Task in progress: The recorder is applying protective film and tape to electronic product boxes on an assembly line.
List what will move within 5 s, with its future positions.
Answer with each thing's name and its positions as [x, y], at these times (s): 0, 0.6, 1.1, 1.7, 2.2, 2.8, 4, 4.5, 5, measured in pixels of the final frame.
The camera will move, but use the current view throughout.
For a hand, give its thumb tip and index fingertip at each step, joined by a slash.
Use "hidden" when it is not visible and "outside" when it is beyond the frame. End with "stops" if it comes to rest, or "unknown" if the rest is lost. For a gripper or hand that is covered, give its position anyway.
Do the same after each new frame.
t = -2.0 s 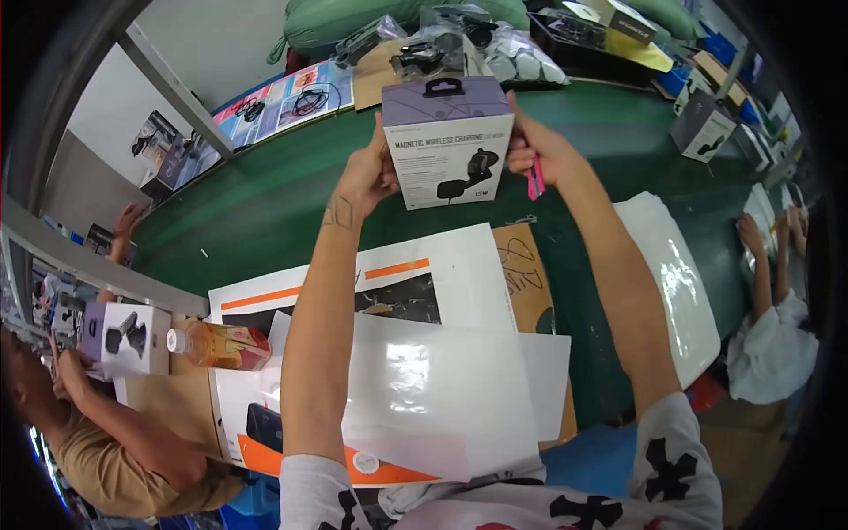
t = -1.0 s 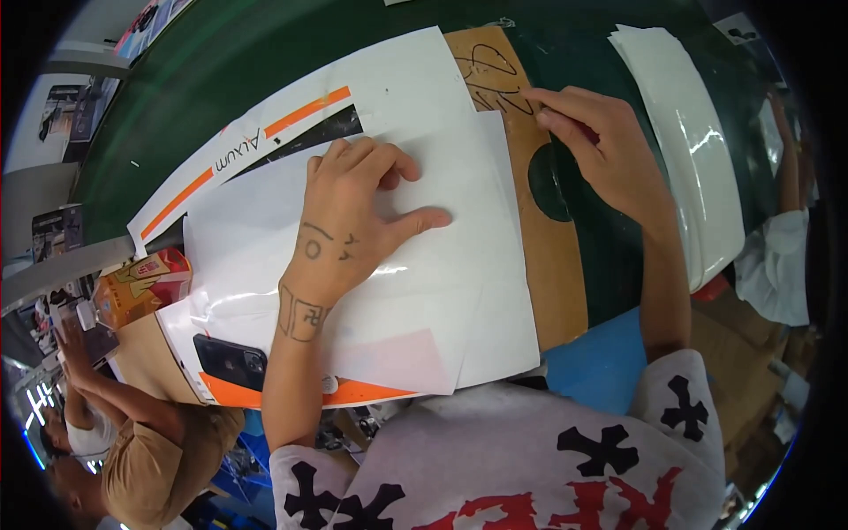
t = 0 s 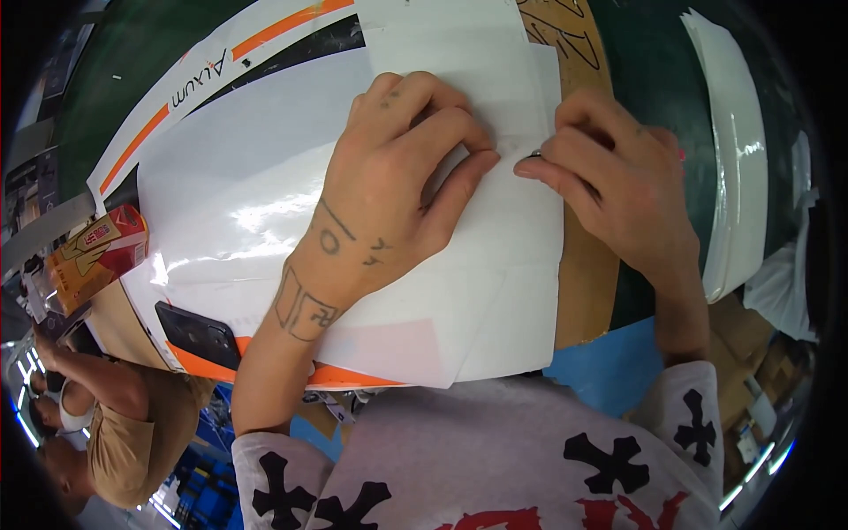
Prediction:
pink tweezers: [541, 155] [608, 136] [635, 179] [621, 135] [597, 44] [380, 26] [425, 16] outside [501, 4]
glossy white sticker sheet: [338, 166] [326, 164] [326, 164] [326, 164] [365, 198] [350, 195] [368, 192] [375, 188] [362, 189]
left hand: [473, 173]/[476, 144] [486, 188]/[487, 101] [472, 163]/[465, 72] [459, 158]/[458, 63] [537, 212]/[571, 151] [536, 218]/[558, 204] [547, 213]/[568, 181] [547, 216]/[564, 179] [561, 229]/[573, 188]
right hand: [544, 161]/[572, 162] [555, 142]/[572, 127] [578, 154]/[579, 137] [580, 128]/[570, 84] [612, 64]/[596, 28] [418, 19]/[411, 17] [451, 6]/[451, 13] outside outside

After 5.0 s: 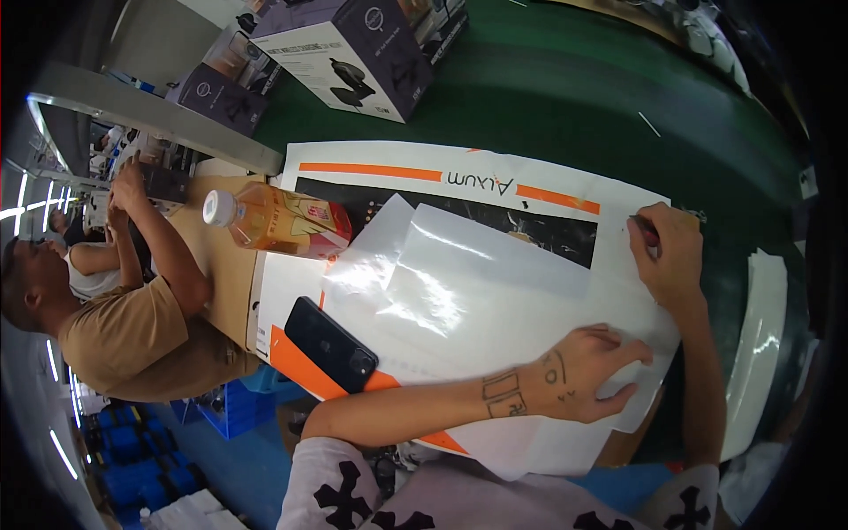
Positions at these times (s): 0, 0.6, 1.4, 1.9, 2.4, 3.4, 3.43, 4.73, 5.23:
pink tweezers: [649, 238] [647, 235] [652, 237] [671, 274] [684, 130] [713, 241] [717, 268] [650, 350] [647, 356]
glossy white sticker sheet: [510, 311] [515, 310] [523, 309] [533, 307] [532, 319] [532, 319] [532, 319] [503, 287] [500, 285]
left hand: [629, 381]/[646, 358] [613, 383]/[643, 364] [614, 380]/[655, 347] [600, 276]/[609, 252] outside [525, 166]/[487, 191] [530, 210]/[491, 225] [594, 364]/[606, 342] [589, 378]/[588, 363]
right hand: [636, 224]/[643, 223] [635, 227]/[641, 223] [641, 230]/[646, 228] [648, 279]/[652, 275] [655, 32]/[644, 52] [705, 173]/[688, 201] [710, 202]/[696, 226] [627, 348]/[639, 352] [626, 364]/[648, 362]

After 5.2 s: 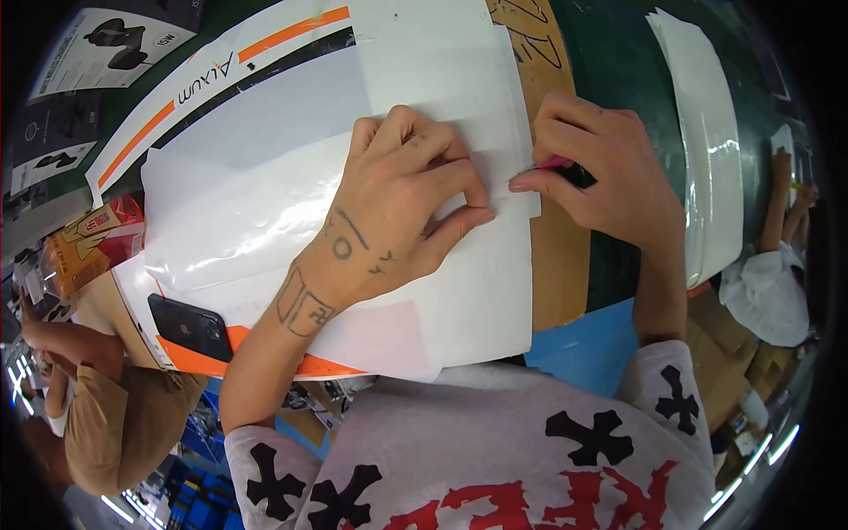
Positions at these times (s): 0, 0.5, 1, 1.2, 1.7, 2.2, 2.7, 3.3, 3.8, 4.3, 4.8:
pink tweezers: [556, 163] [568, 162] [578, 162] [567, 178] [594, 184] [597, 135] [562, 30] outside hidden [415, 24] [492, 113]
glossy white sticker sheet: [338, 156] [338, 154] [335, 155] [341, 150] [337, 153] [313, 151] [313, 151] [313, 151] [313, 151] [313, 151] [335, 147]
left hand: [482, 219]/[468, 200] [480, 214]/[467, 209] [482, 217]/[469, 211] [483, 216]/[470, 213] [485, 241]/[493, 172] [468, 206]/[471, 119] unknown

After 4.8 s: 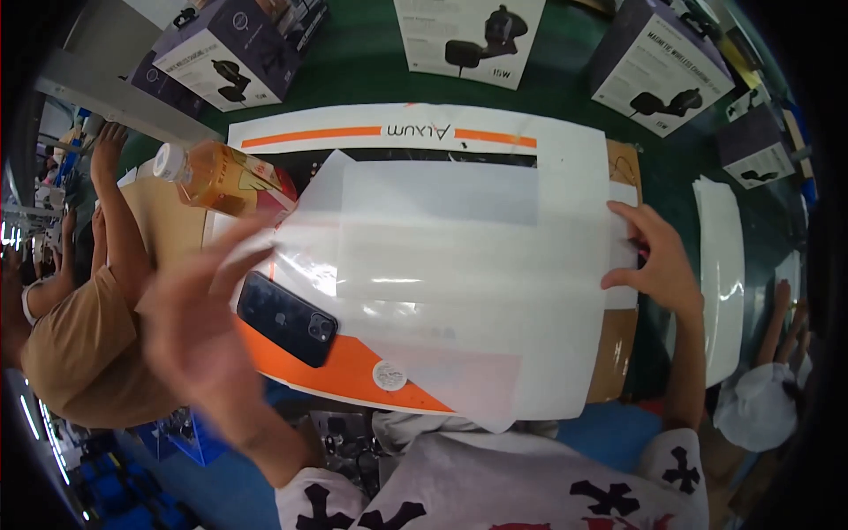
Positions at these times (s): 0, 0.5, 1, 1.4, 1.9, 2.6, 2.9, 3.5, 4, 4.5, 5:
pink tweezers: [639, 248] [656, 222] [569, 262] [611, 300] hidden hidden hidden hidden hidden [550, 194] [541, 157]
glossy white sticker sheet: [484, 238] [513, 245] [512, 252] [555, 277] [798, 261] [663, 369] [597, 375] hidden hidden hidden hidden
glossy white sticker sheet: [411, 325] [411, 325] [411, 325] [393, 293] [474, 295] [640, 419] hidden hidden hidden hidden hidden
glossy white sticker sheet: hidden hidden hidden hidden hidden [727, 270] [727, 270] [715, 264] [627, 226] [471, 195] [466, 170]
left hand: [280, 315]/[271, 268] [425, 318]/[427, 286] [460, 311]/[463, 288] [498, 371]/[499, 353] [524, 385]/[552, 346] [648, 421]/[673, 399] [650, 395]/[677, 352] [609, 361]/[616, 303] [595, 316]/[553, 233] [393, 213]/[344, 117] [452, 263]/[416, 168]
right hand: [599, 285]/[605, 208] [619, 253]/[622, 209] [493, 296]/[512, 288] [567, 304]/[583, 257] [794, 284]/[790, 288] [646, 401]/[644, 395] [666, 351]/[665, 351] [732, 294]/[740, 286] [637, 287]/[635, 273] [544, 200]/[545, 190] [472, 200]/[484, 181]

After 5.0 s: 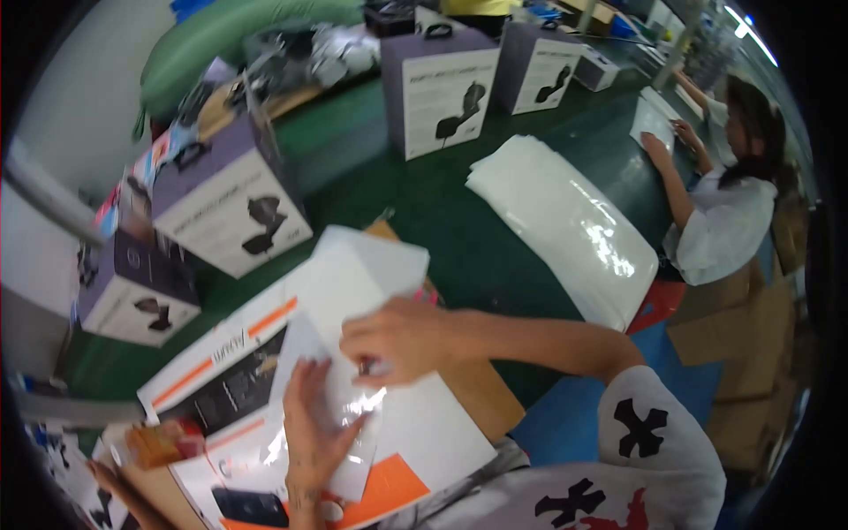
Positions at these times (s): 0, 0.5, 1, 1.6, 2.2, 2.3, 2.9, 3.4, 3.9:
pink tweezers: [421, 299] [480, 172] [519, 80] [384, 356] [379, 363] [385, 359] [380, 295] [422, 90] [475, 40]
glossy white sticker sheet: [358, 338] [352, 357] [352, 357] [314, 381] [317, 413] [314, 414] [334, 411] stops
left hand: [366, 414]/[306, 361] [335, 303]/[310, 257] [392, 45]/[402, 84] [306, 422]/[290, 404] [339, 436]/[324, 422] [337, 438]/[318, 422] [259, 380]/[234, 358] [254, 146]/[257, 117] [280, 49]/[288, 74]
right hand: [361, 368]/[367, 349] [440, 227]/[432, 231] [487, 15]/[489, 34] [395, 357]/[379, 358] [341, 399]/[345, 397] [341, 386]/[344, 384] [340, 324]/[340, 326] [352, 78]/[352, 75] [391, 8]/[409, 22]

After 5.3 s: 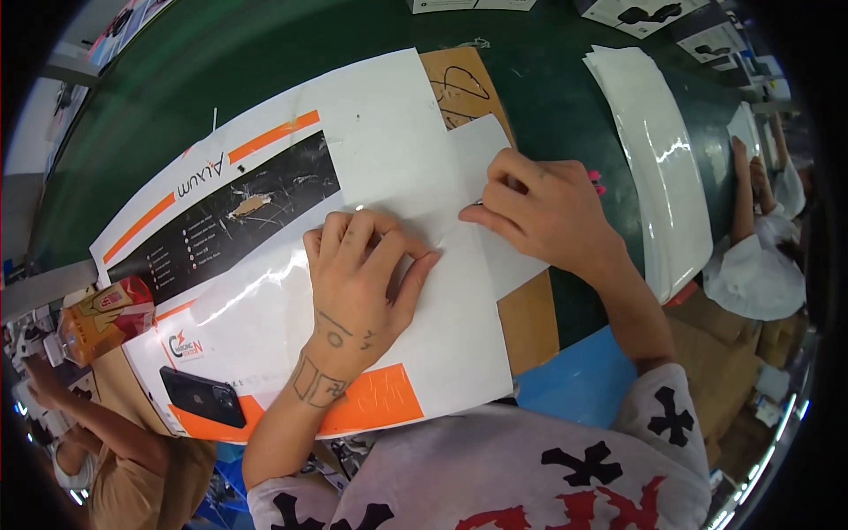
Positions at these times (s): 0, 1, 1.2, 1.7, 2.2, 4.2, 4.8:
pink tweezers: [570, 188] [631, 2] [621, 37] [422, 212] [437, 223] [455, 211] [456, 208]
glossy white sticker sheet: [384, 245] [382, 257] [382, 257] [375, 237] [391, 256] [411, 238] [411, 244]
left hand: [424, 265]/[411, 244] outside outside [336, 256]/[329, 233] [358, 258]/[351, 254] [374, 255]/[363, 228] [388, 232]/[379, 201]
right hand: [480, 212]/[506, 203] outside outside [429, 215]/[426, 202] [417, 225]/[436, 223] [431, 225]/[425, 214] [427, 220]/[426, 212]

